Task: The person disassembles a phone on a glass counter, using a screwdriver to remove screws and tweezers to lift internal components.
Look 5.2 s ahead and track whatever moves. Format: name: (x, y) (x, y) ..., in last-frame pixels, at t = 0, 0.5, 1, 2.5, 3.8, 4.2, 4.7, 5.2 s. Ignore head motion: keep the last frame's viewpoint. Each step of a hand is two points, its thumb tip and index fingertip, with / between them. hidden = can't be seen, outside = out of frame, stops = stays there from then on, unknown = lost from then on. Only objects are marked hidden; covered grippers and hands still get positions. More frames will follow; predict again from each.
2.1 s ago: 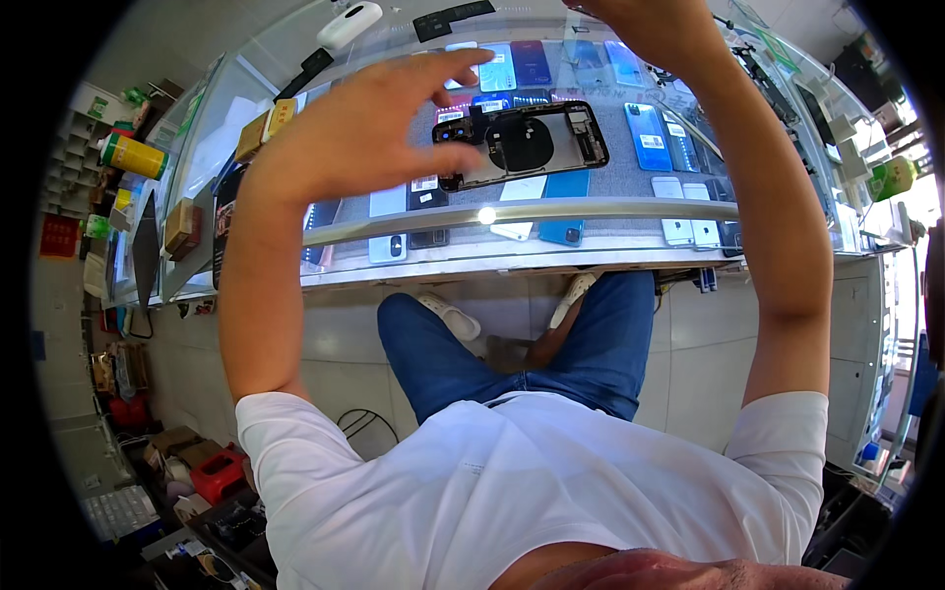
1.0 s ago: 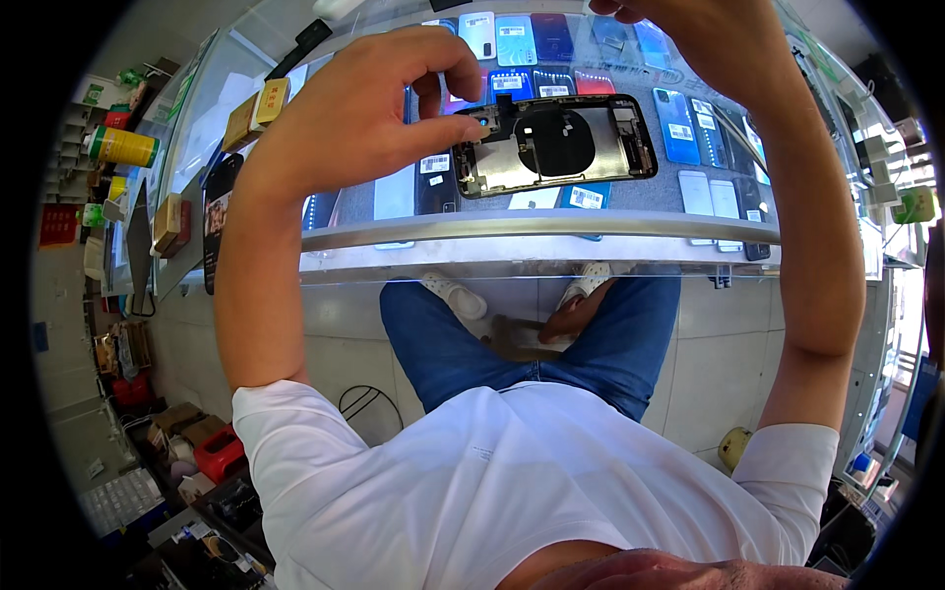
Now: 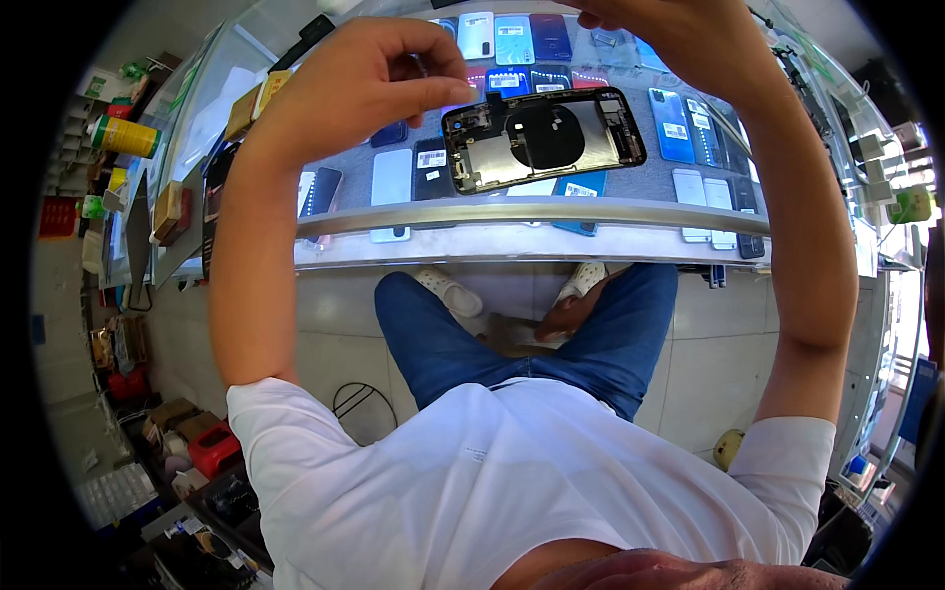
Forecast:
open black phone housing: (543, 139) (550, 135) (549, 139) (531, 154) (523, 162) (540, 148) (541, 144) (546, 141)
phone logic board: hidden hidden outside (495, 133) (489, 136) (520, 116) (523, 112) (527, 112)
left hand: (463, 103)/(451, 95) (514, 152)/(516, 112) (518, 187)/(518, 139) (536, 218)/(506, 160) (471, 157)/(463, 133) (501, 148)/(495, 125) (501, 139)/(492, 122) (506, 142)/(500, 124)
right hand: outside outside outside (542, 143)/(537, 110) (533, 133)/(529, 110) (549, 127)/(532, 101) (565, 114)/(525, 96) (587, 105)/(537, 89)

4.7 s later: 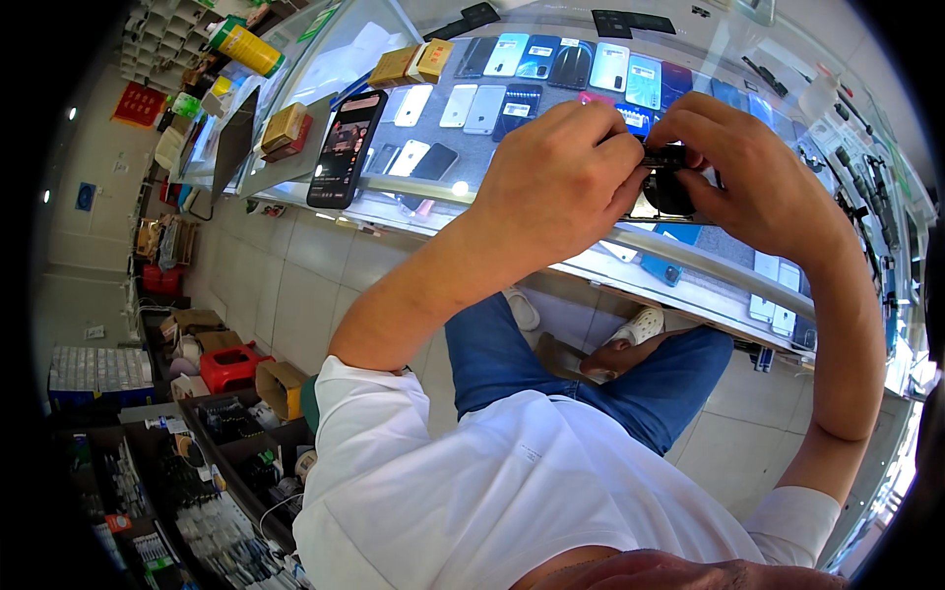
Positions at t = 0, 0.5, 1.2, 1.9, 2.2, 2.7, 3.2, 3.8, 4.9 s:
metal tweezers: hidden hidden hidden hidden hidden (829, 232) (794, 241) (724, 203) (728, 192)
left hand: (635, 174)/(633, 157) (637, 178)/(639, 161) (620, 176)/(621, 157) (614, 167)/(626, 157) (610, 163)/(622, 154) (621, 173)/(633, 164) (613, 166)/(625, 156) (615, 163)/(629, 155) (613, 171)/(631, 163)
right hand: (692, 170)/(666, 144) (711, 167)/(675, 141) (694, 149)/(686, 140) (703, 157)/(702, 155) (718, 145)/(708, 137) (823, 235)/(827, 220) (774, 244)/(767, 223) (714, 201)/(708, 188) (728, 199)/(718, 187)

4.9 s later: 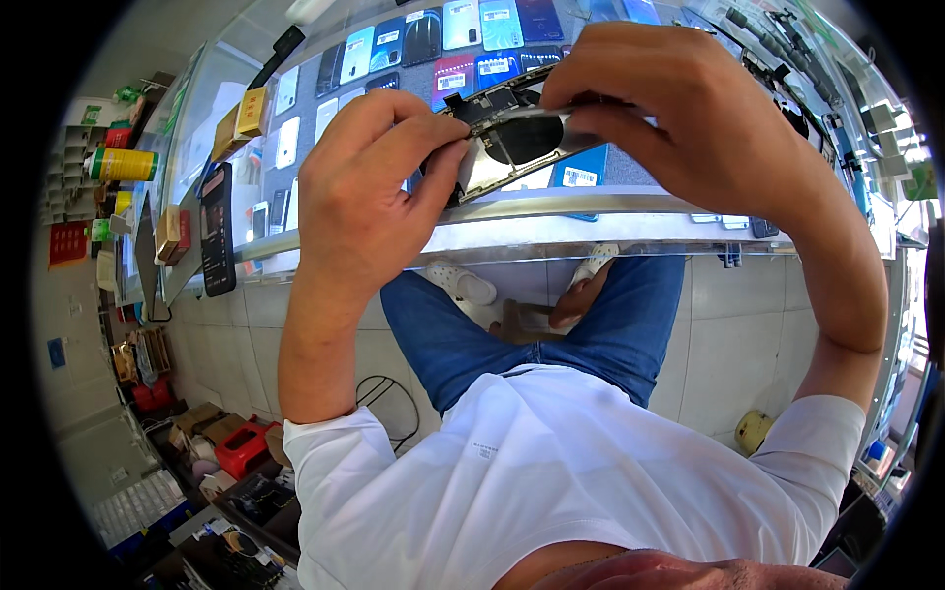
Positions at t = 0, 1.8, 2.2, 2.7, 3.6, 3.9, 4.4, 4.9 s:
metal tweezers: (551, 114) (567, 125) (578, 131) (571, 136) (564, 134) stops
left hand: (445, 141)/(454, 125) (465, 213)/(456, 133) (421, 231)/(416, 177) (444, 221)/(436, 160) (433, 214)/(432, 155) (432, 215)/(426, 154) (426, 212)/(425, 156) (427, 210)/(431, 146)
right hand: (585, 115)/(564, 106) (555, 140)/(513, 98) (559, 167)/(515, 98) (555, 168)/(516, 103) (559, 171)/(524, 103) (559, 171)/(521, 103) (546, 158)/(516, 103) (556, 160)/(510, 101)

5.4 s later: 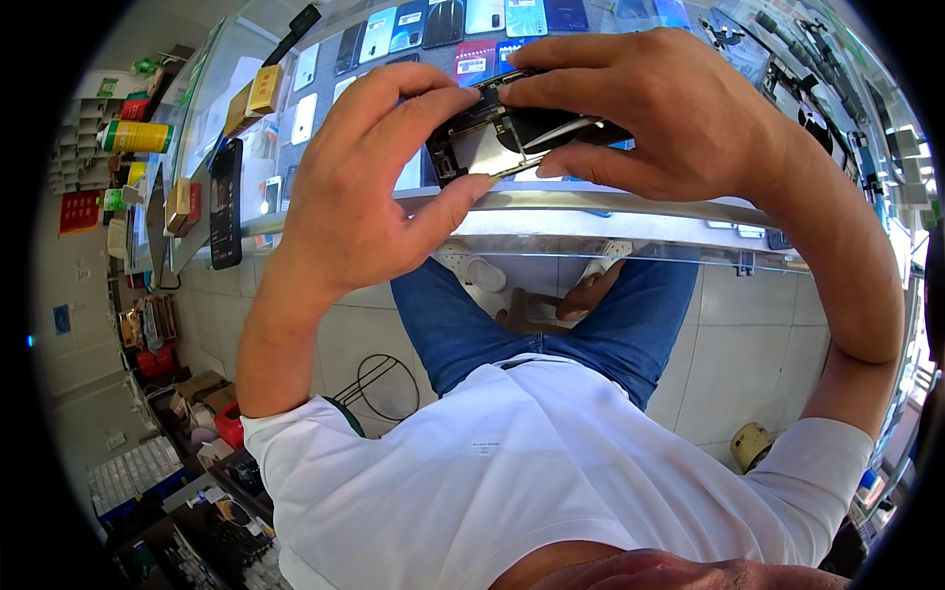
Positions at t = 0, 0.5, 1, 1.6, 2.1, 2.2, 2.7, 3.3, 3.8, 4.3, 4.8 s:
phone logic board: (495, 100) (493, 102) (495, 101) (494, 102) (491, 103) (494, 102) (479, 100) (475, 104) (480, 98) (480, 102) (503, 95)
metal tweezers: (580, 124) (578, 124) (578, 124) (576, 124) (574, 125) (576, 125) (574, 127) (566, 142) (557, 156) (572, 140) (614, 109)
left hand: (455, 178)/(467, 94) (457, 187)/(473, 111) (459, 189)/(474, 101) (451, 192)/(479, 107) (453, 192)/(479, 107) (454, 190)/(474, 107) (458, 185)/(460, 108) (462, 180)/(451, 112) (463, 179)/(468, 111) stops
right hand: (565, 156)/(525, 92) (571, 165)/(535, 94) (568, 163)/(536, 89) (566, 161)/(537, 86) (563, 163)/(534, 89) (567, 159)/(536, 91) (550, 155)/(511, 104) (554, 157)/(510, 105) (563, 153)/(508, 107) (554, 147)/(519, 114) (562, 115)/(513, 76)

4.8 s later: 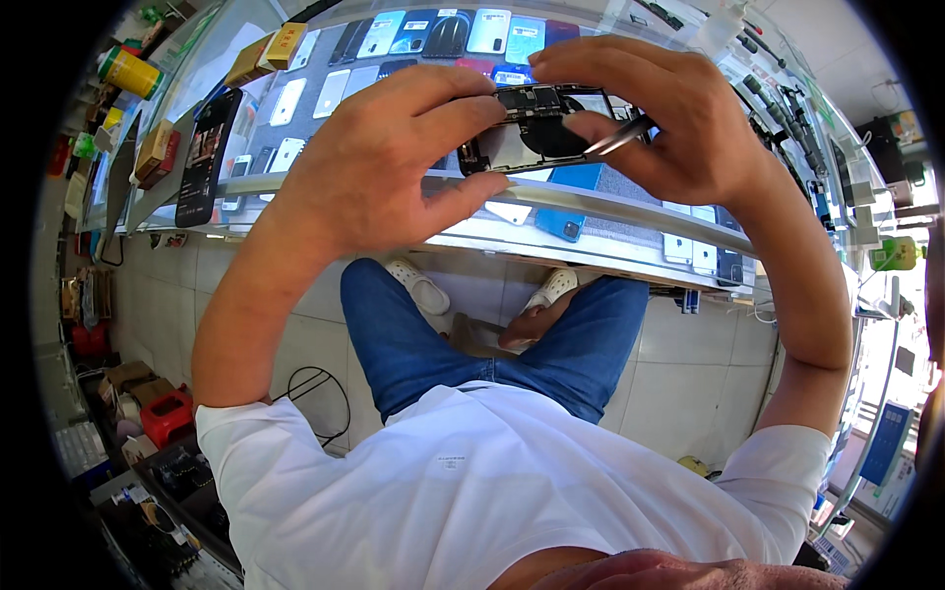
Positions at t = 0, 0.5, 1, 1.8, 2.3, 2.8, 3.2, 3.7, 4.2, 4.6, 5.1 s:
metal tweezers: (628, 133) (604, 169) (621, 155) (600, 185) (623, 166) (601, 169) (649, 162) (633, 164) (620, 172) (629, 165) (620, 175)
right hand: (579, 131)/(550, 87) (574, 148)/(549, 117) (580, 132)/(554, 111) (579, 149)/(555, 122) (578, 141)/(564, 112) (571, 144)/(553, 119) (629, 137)/(596, 109) (622, 147)/(587, 118) (611, 141)/(571, 113) (615, 137)/(571, 114) (619, 136)/(574, 110)

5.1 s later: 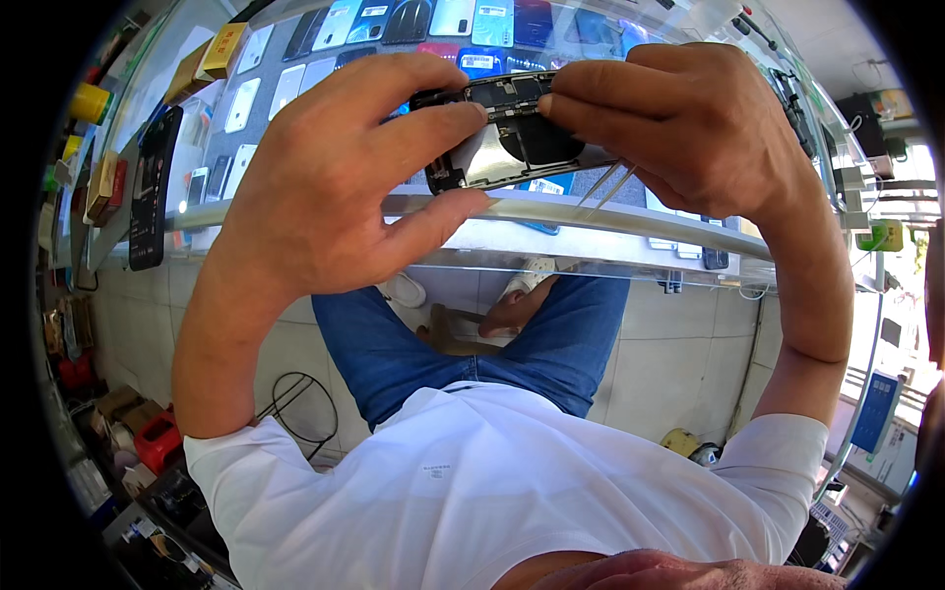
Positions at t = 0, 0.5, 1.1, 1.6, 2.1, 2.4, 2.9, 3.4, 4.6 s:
open black phone housing: (524, 131) (525, 129) (529, 132) (519, 127) (514, 136) (509, 135) (503, 137) (508, 137) (459, 111)
phone logic board: (508, 97) (508, 95) (511, 98) (497, 96) (482, 106) (479, 105) (471, 105) (474, 105) (430, 130)
metal tweezers: (614, 176) (616, 169) (620, 168) (605, 168) (573, 170) (564, 167) (555, 168) (553, 169) (594, 84)
left hand: (438, 193)/(474, 112) (433, 192)/(469, 112) (436, 195)/(467, 115) (420, 199)/(432, 91) (396, 202)/(433, 112) (386, 195)/(431, 106) (372, 190)/(440, 113) (356, 201)/(428, 122) (398, 183)/(479, 75)
right hand: (611, 128)/(561, 100) (609, 131)/(569, 98) (605, 133)/(564, 99) (597, 137)/(565, 103) (540, 146)/(509, 108) (538, 143)/(505, 109) (536, 144)/(503, 110) (536, 145)/(505, 111) (577, 89)/(537, 35)

